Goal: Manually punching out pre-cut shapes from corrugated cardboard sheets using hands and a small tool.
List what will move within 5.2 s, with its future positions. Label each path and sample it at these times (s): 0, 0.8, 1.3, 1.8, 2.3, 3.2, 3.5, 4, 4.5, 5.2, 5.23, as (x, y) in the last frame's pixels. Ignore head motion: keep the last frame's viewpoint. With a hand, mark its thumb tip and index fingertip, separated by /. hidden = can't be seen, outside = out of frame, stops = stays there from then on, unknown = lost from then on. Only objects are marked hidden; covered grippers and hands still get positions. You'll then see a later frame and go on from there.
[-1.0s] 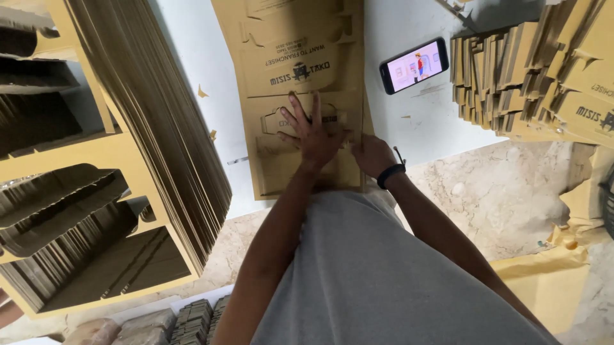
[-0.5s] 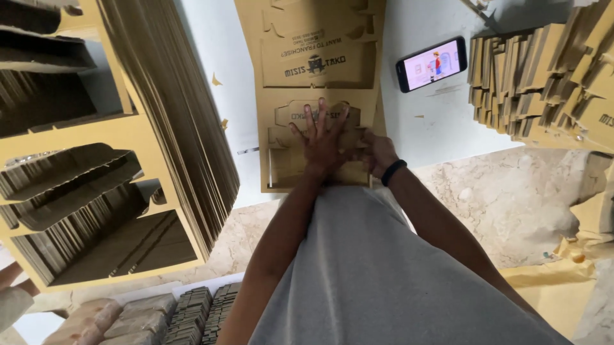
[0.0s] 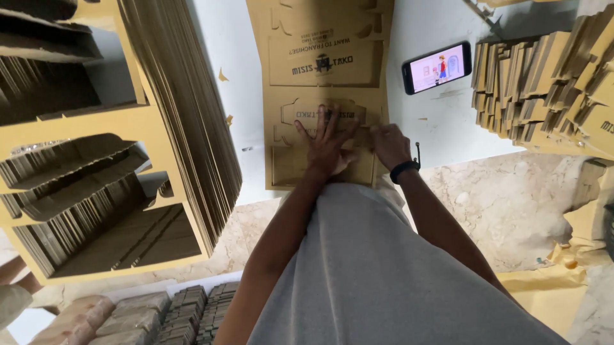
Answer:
die-cut cardboard sheet frame: (324, 93) (322, 92) (328, 92) (338, 96) (334, 100) (396, 115) (414, 133) (418, 162) (393, 122) outside outside
left hand: (360, 155)/(359, 118) (351, 154)/(360, 119) (336, 137)/(335, 121) (292, 113)/(284, 90) (293, 124)/(288, 99) (345, 149)/(351, 115) (364, 176)/(375, 142) (389, 220)/(387, 193) (339, 197)/(282, 164) outside outside
right hand: (371, 122)/(376, 133) (369, 112)/(371, 121) (382, 108)/(380, 123) (394, 115)/(382, 133) (411, 109)/(414, 98) (443, 102)/(439, 79) (446, 114)/(447, 79) (421, 152)/(455, 89) (468, 112)/(496, 51) (272, 269)/(274, 241) (258, 260)/(255, 228)

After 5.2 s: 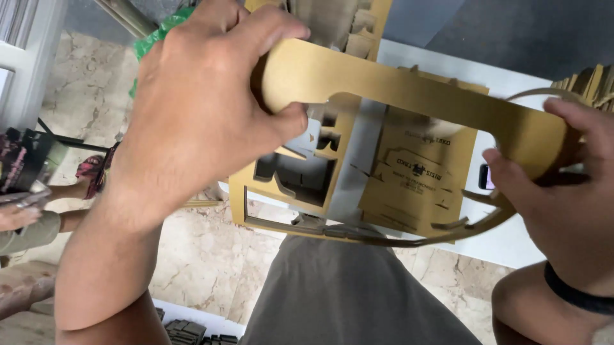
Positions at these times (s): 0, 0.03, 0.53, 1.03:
die-cut cardboard sheet frame: (408, 90) (398, 84) (301, 8) (297, 81)
left hand: (285, 105)/(297, 36) (279, 97)/(291, 28) (210, 27)/outside (246, 83)/(253, 56)
right hand: (492, 153)/(544, 107) (484, 145)/(534, 99) (386, 77)/(422, 32) (331, 109)/(353, 86)

